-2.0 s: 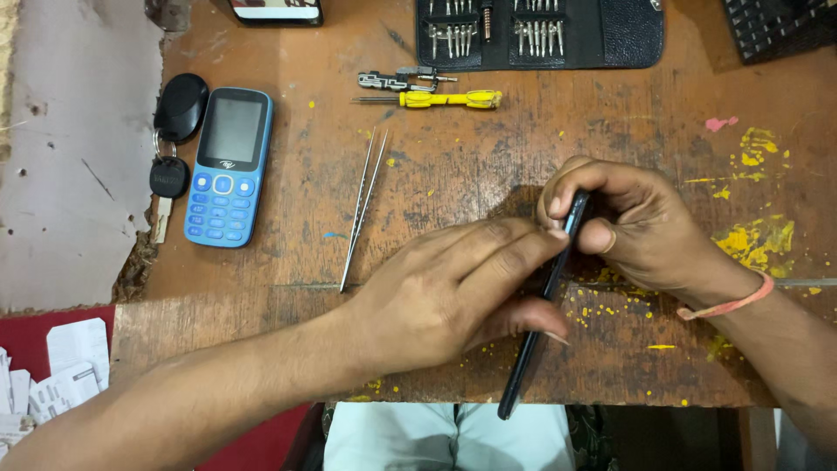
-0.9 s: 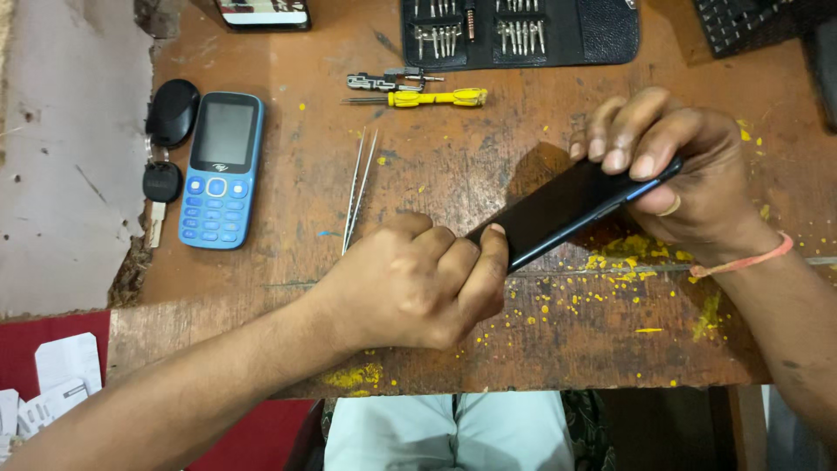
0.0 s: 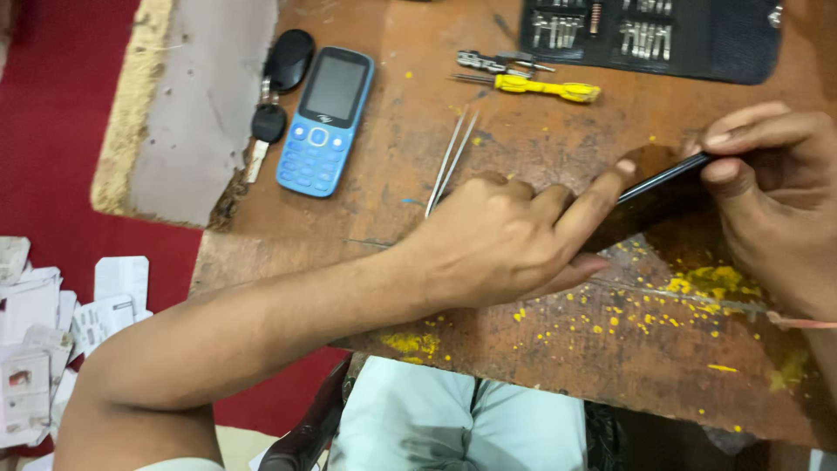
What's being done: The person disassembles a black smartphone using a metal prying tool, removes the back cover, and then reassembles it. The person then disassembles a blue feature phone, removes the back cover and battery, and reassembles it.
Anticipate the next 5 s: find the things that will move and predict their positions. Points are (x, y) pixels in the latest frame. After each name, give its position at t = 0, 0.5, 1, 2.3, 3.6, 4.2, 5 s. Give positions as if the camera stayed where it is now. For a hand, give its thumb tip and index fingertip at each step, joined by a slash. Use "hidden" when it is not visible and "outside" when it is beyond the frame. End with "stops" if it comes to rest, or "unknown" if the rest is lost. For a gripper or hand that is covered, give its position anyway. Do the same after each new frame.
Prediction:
black smartphone: (628, 209) (648, 187) (797, 232) hidden outside stops
blue feature phone: (326, 122) (326, 122) (326, 122) (337, 114) (670, 225) (677, 208) (680, 199)
light blue phone back cover: hidden hidden hidden hidden (673, 225) (682, 208) (685, 200)
left hand: (598, 265)/(602, 174) (603, 213)/(603, 164) (742, 270)/(728, 254) (370, 151)/(322, 121) (625, 282)/(647, 212) (599, 285)/(622, 214) (591, 278)/(649, 203)
right hand: (705, 163)/(733, 145) (695, 305)/(679, 275) outside (644, 191)/(639, 148) (738, 264)/(678, 167) (727, 232)/(695, 115) (714, 234)/(702, 106)

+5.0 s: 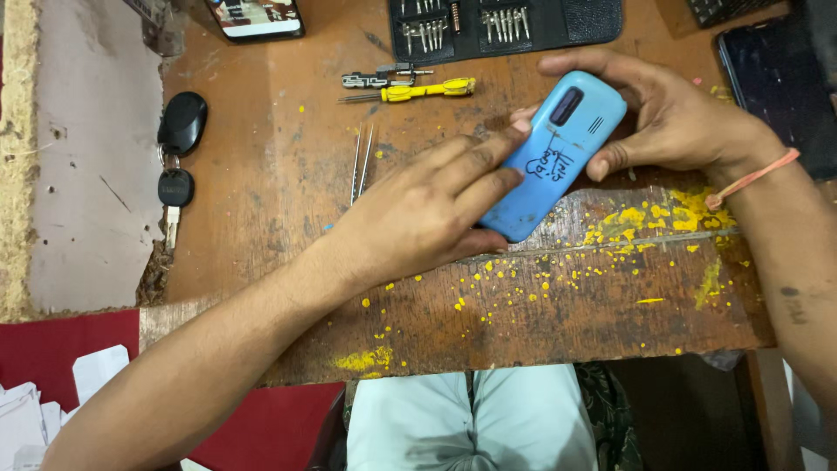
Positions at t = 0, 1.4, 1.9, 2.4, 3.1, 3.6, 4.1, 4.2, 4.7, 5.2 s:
blue feature phone: (552, 157) (542, 164) (529, 196) (551, 152) (550, 157) (548, 173) (546, 177) (540, 171) (491, 158) (505, 141)
light blue phone back cover: (552, 157) (549, 163) (536, 196) (561, 152) (562, 157) hidden hidden hidden (505, 156) (511, 141)
left hand: (497, 252)/(514, 169) (486, 248)/(511, 190) (480, 220)/(513, 181) (495, 198)/(506, 183) (494, 227)/(513, 186) (499, 254)/(526, 167) (510, 251)/(511, 131) (510, 251)/(517, 120) (504, 205)/(458, 72) (443, 169)/(427, 109)
right hand: (590, 179)/(545, 71) (588, 163)/(533, 83) (571, 201)/(513, 119) (576, 152)/(570, 100) (571, 155)/(570, 114) (560, 151)/(564, 119) (558, 157)/(540, 105) (554, 157)/(533, 94) (543, 255)/(498, 103) (561, 186)/(548, 84)

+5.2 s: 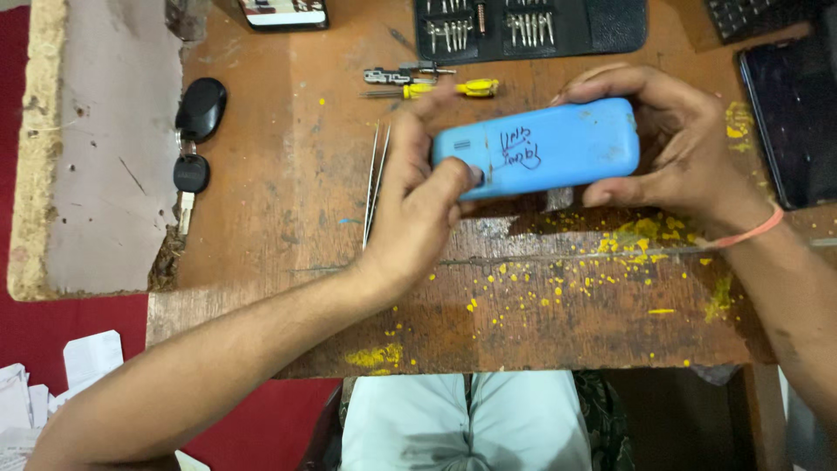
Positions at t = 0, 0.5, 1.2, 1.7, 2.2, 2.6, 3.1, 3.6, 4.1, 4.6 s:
blue feature phone: (536, 150) (535, 242) (545, 261) (546, 260) (544, 262) (558, 252) (562, 248) (567, 242) (581, 208) (600, 176)
light blue phone back cover: (536, 150) (534, 242) (542, 260) (543, 259) (540, 261) (539, 259) (552, 249) (560, 243) (574, 206) (595, 173)
left hand: (466, 172)/(454, 111) (546, 224)/(545, 149) (548, 233)/(561, 168) (552, 240)/(561, 171) (546, 239)/(567, 173) (536, 245)/(572, 160) (544, 247)/(538, 152) (553, 258)/(548, 148) (546, 287)/(558, 177) (554, 267)/(558, 166)
right hand: (584, 199)/(579, 97) (579, 232)/(542, 151) (541, 307)/(536, 156) (530, 304)/(540, 178) (524, 291)/(546, 166) (528, 262)/(550, 151) (548, 258)/(558, 159) (569, 219)/(573, 148) (593, 170)/(598, 129) (637, 120)/(619, 100)

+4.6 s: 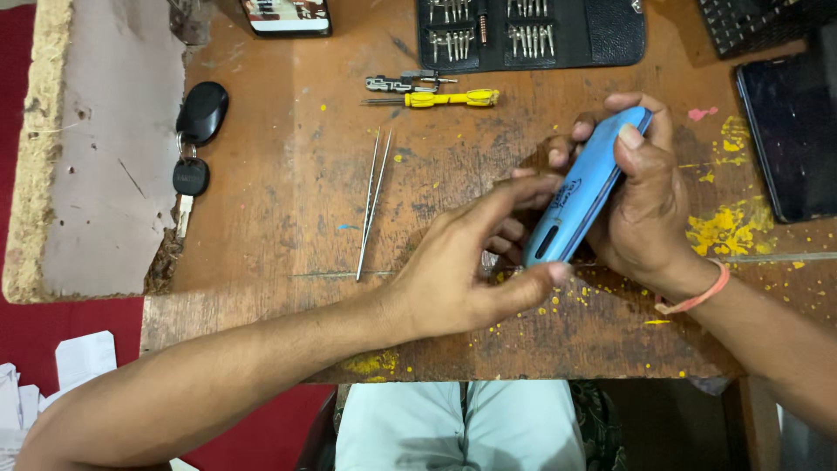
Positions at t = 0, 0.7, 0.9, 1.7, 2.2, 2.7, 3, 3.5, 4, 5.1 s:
blue feature phone: (591, 190) (558, 152) (554, 155) (538, 166) (526, 211) (527, 211) (515, 196) (522, 200) (524, 218) (526, 227)
light blue phone back cover: (586, 187) (526, 108) (505, 109) (332, 79) (269, 166) stops
red phone battery: hidden (567, 134) (565, 141) (546, 151) (508, 202) (504, 208) (507, 178) (518, 177) (527, 194) (547, 153)
metal tweezers: (374, 204) (374, 204) (374, 204) (374, 204) (374, 204) (391, 216) (452, 179) (459, 216) (463, 249) (477, 258)
left hand: (545, 278)/(550, 178) (480, 178)/(491, 134) (465, 148)/(475, 125) (284, 58)/(302, 24) (320, 206)/(355, 170) (369, 230)/(381, 201) (474, 183)/(447, 169) (474, 230)/(468, 214) (474, 264)/(477, 244) (487, 300)/(477, 287)
right hand: (627, 136)/(611, 115) (594, 133)/(567, 55) (585, 138)/(558, 77) (568, 176)/(547, 95) (525, 217)/(504, 149) (535, 272)/(511, 169) (546, 255)/(525, 162) (562, 261)/(522, 120) (561, 269)/(513, 145) (563, 271)/(513, 156)

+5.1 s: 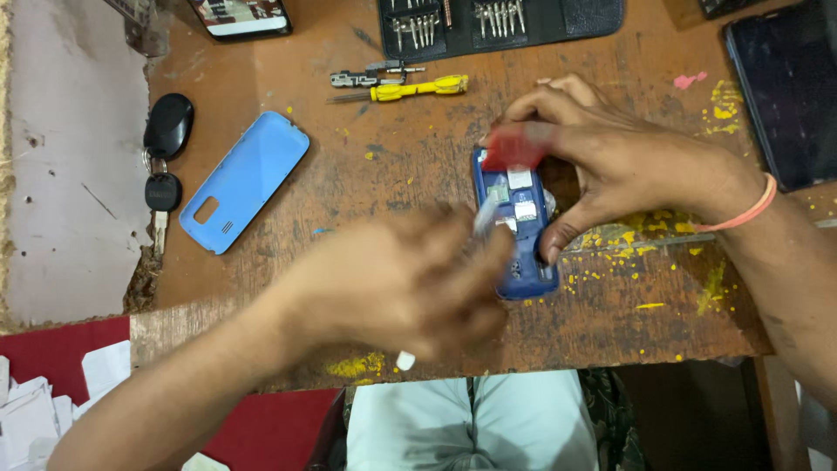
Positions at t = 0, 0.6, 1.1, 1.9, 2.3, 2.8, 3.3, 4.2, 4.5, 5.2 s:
blue feature phone: (515, 220) (517, 222) (518, 223) (521, 224) (520, 222) (518, 226) (518, 217) (518, 179) (522, 161) (525, 177)
red phone battery: (518, 147) (479, 135) (424, 140) (366, 156) (316, 122) (322, 130) stops
metal tweezers: (458, 262) (443, 189) (398, 186) (428, 234) (386, 218) (407, 192) (407, 153) stops
left hand: (472, 304)/(459, 292) (440, 216)/(467, 167) (406, 186)/(407, 164) (442, 227)/(444, 204) (399, 180)/(391, 145) (405, 197)/(422, 177) (424, 195)/(443, 160) (479, 255)/(462, 143) (493, 249)/(476, 160) (505, 256)/(503, 182)
right hand: (557, 262)/(494, 147) (559, 266)/(488, 136) (558, 266)/(495, 147) (564, 255)/(492, 152) (561, 249)/(488, 152) (562, 247)/(507, 151) (564, 250)/(515, 167) (540, 231)/(517, 114) (551, 188)/(539, 95) (564, 202)/(545, 81)

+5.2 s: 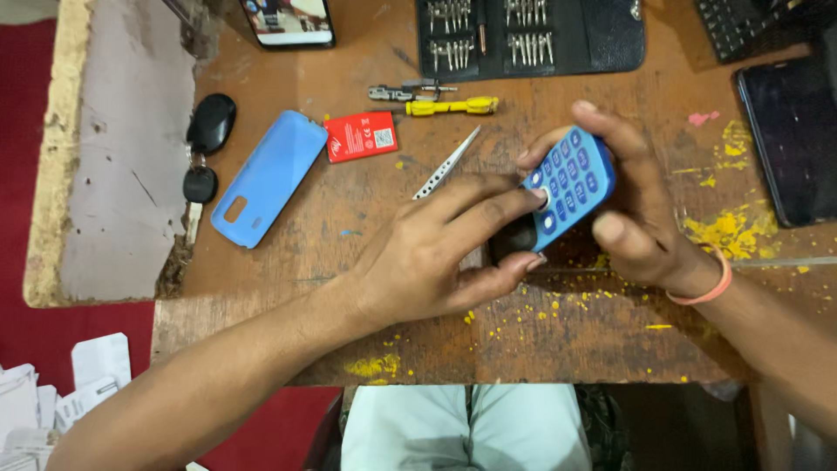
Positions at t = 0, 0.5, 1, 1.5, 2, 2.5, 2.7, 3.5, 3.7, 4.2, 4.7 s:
blue feature phone: (552, 196) (553, 213) (552, 217) (560, 220) (568, 232) (574, 201) (582, 182) (533, 186) (530, 192) (528, 196) (522, 199)
left hand: (527, 267)/(533, 198) (528, 258)/(536, 216) (534, 268)/(527, 238) (541, 273)/(533, 244) (542, 279)/(535, 256) (518, 245)/(509, 232) (511, 239)/(501, 227) (524, 269)/(508, 145) (522, 270)/(511, 149) (516, 269)/(512, 156) (507, 261)/(508, 159)
right hand: (586, 222)/(576, 116) (542, 292)/(568, 154) (529, 280)/(559, 180) (537, 279)/(563, 185) (565, 288)/(563, 209) (589, 237)/(601, 182) (625, 197)/(628, 153) (610, 181)/(568, 95) (604, 177)/(561, 94) (609, 185)/(553, 114) (595, 198)/(546, 124)

